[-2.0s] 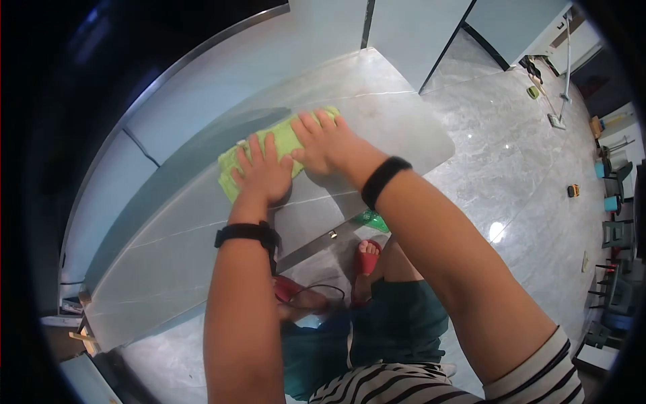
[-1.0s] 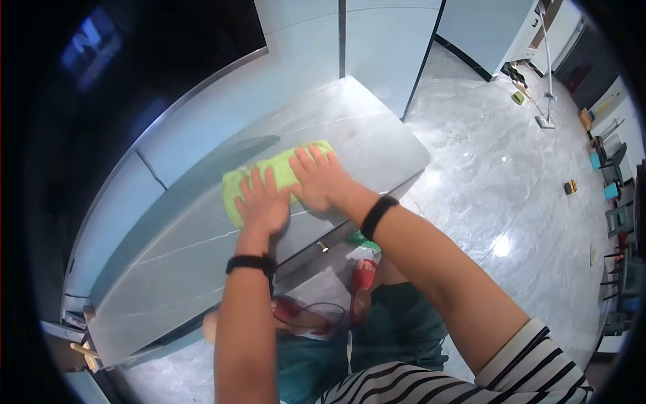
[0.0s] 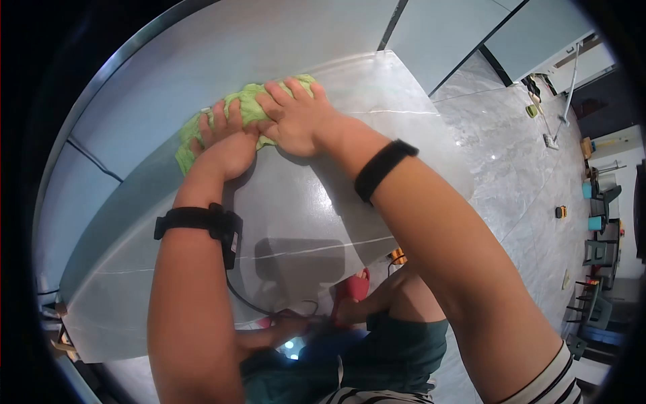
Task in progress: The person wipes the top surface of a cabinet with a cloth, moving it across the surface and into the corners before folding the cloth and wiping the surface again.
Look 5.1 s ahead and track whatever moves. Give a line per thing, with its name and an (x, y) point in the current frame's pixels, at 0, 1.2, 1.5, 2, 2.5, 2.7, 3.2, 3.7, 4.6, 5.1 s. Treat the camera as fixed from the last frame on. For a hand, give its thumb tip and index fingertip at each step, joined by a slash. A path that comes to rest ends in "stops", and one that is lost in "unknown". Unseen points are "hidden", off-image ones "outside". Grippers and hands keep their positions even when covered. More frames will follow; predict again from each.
lime green cloth: (246, 113) (312, 231) (303, 151) (281, 96) (300, 140) (328, 189) (357, 211) (337, 106) (364, 174) (358, 179)
left hand: (253, 123)/(233, 103) (323, 255)/(290, 216) (314, 171)/(279, 138) unknown
right hand: (260, 124)/(263, 92) (335, 257)/(334, 206) (319, 167)/(323, 125) (298, 101)/(302, 73) (324, 157)/(329, 116) (355, 210)/(358, 162) (382, 235)/(385, 185) (354, 110)/(357, 80) (387, 198)/(391, 152) (385, 191)/(391, 149)

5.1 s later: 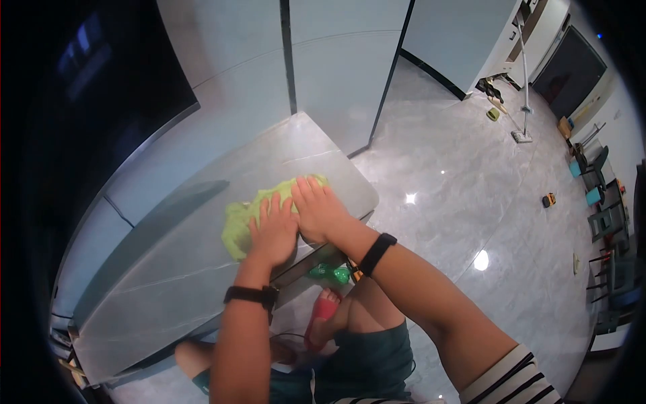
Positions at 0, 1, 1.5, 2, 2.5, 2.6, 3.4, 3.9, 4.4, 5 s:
lime green cloth: (273, 210) (265, 173) (275, 220) (260, 157) (255, 143) (256, 145) (279, 211) (284, 215) (283, 159) (278, 134)
left hand: (294, 218)/(288, 200) (285, 184)/(276, 169) (306, 236)/(289, 214) (283, 157)/(270, 147) (277, 142)/(267, 135) (278, 145)/(267, 137) (313, 233)/(293, 209) (301, 231)/(281, 209) (296, 168)/(279, 151) (288, 142)/(276, 129)
right hand: (294, 215)/(296, 185) (286, 183)/(288, 158) (306, 236)/(302, 206) (281, 159)/(281, 141) (276, 143)/(276, 127) (277, 146)/(278, 130) (309, 231)/(307, 200) (308, 233)/(311, 198) (297, 166)/(304, 140) (292, 135)/(300, 118)

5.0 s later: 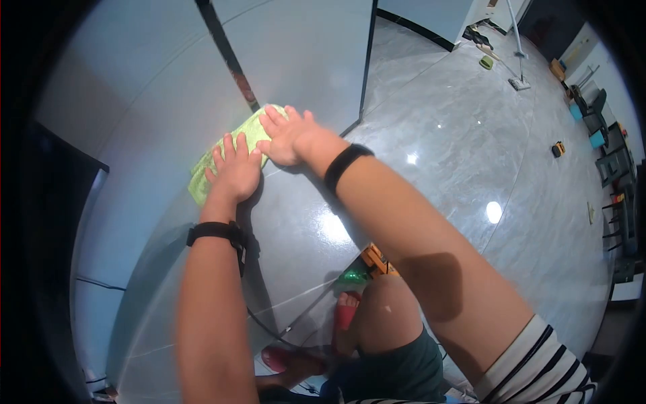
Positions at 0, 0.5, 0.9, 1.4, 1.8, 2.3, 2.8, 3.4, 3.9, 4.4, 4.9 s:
lime green cloth: (240, 144) (283, 209) (299, 255) (292, 260) (253, 288) (254, 305) (249, 310) (283, 367) (307, 374) (250, 357) (283, 289)
right hand: (257, 143)/(264, 115) (320, 220)/(319, 176) (340, 263)/(341, 214) (313, 273)/(322, 225) (279, 301)/(282, 253) (303, 338)/(280, 303) (269, 290)/(269, 264) (275, 380)/(272, 371) (323, 370)/(317, 359) (285, 362)/(253, 324) (334, 302)/(327, 273)

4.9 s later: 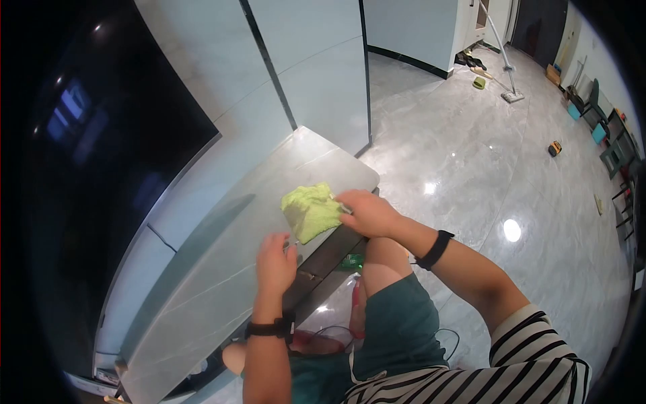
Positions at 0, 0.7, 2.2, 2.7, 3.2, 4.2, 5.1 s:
lime green cloth: (312, 210) (298, 165) (306, 183) (282, 146) (301, 186) (285, 146) (309, 201)
left hand: (294, 249)/(287, 234) (297, 185)/(289, 171) (307, 205)/(300, 189) (283, 161)/(283, 158) (304, 209)/(297, 198) (288, 159)/(289, 160) (312, 224)/(305, 213)
right hand: (342, 218)/(338, 203) (304, 177)/(303, 165) (315, 202)/(311, 187) (287, 158)/(281, 152) (313, 205)/(306, 188) (296, 157)/(295, 156) (327, 220)/(315, 200)

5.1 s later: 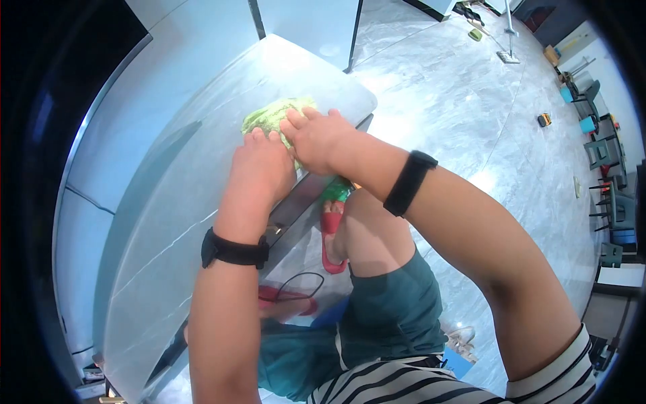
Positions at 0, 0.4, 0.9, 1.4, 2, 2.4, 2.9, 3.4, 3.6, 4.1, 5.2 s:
lime green cloth: (279, 124) (262, 86) (246, 66) (259, 90) (278, 129) (267, 85) (256, 49) (273, 75) (297, 101) (278, 119) (237, 97)
left hand: (282, 158)/(271, 142) (263, 111)/(258, 113) (241, 79)/(241, 78) (256, 110)/(249, 115) (278, 166)/(266, 154) (260, 109)/(255, 104) (256, 69)/(245, 66) (272, 96)/(259, 88) (300, 135)/(284, 116) (278, 155)/(269, 135) (234, 122)/(228, 114)
right hand: (304, 152)/(287, 124) (276, 104)/(270, 92) (261, 70)/(252, 64) (277, 107)/(267, 87) (294, 155)/(283, 131) (285, 114)/(271, 86) (264, 68)/(259, 62) (281, 100)/(280, 77) (307, 139)/(300, 105) (294, 147)/(283, 125) (239, 112)/(242, 103)

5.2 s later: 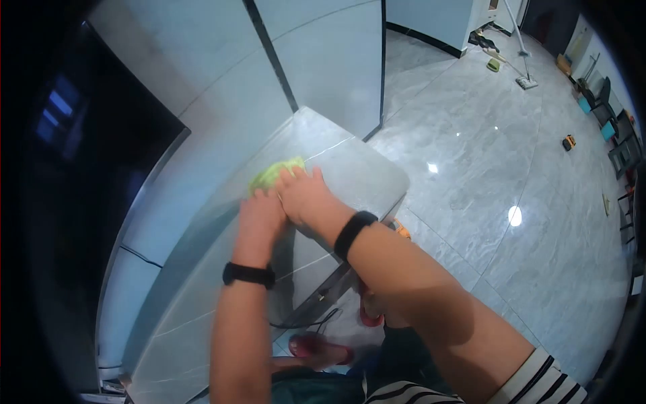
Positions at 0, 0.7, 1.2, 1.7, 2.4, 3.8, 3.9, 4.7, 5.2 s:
lime green cloth: (278, 180) (290, 203) (264, 151) (263, 148) (289, 122) (192, 233) (195, 240) (144, 219) (173, 226)
left hand: (277, 205)/(271, 195) (297, 237)/(287, 225) (268, 176)/(262, 164) (268, 171)/(258, 155) (302, 140)/(298, 136) (202, 257)/(196, 249) (203, 261)/(197, 253) (136, 229)/(133, 224) (171, 237)/(165, 226)
right hand: (282, 197)/(283, 185) (303, 225)/(298, 210) (277, 174)/(265, 153) (274, 169)/(263, 150) (311, 132)/(294, 116) (206, 249)/(205, 239) (210, 249)/(209, 242) (151, 208)/(139, 203) (179, 222)/(174, 220)

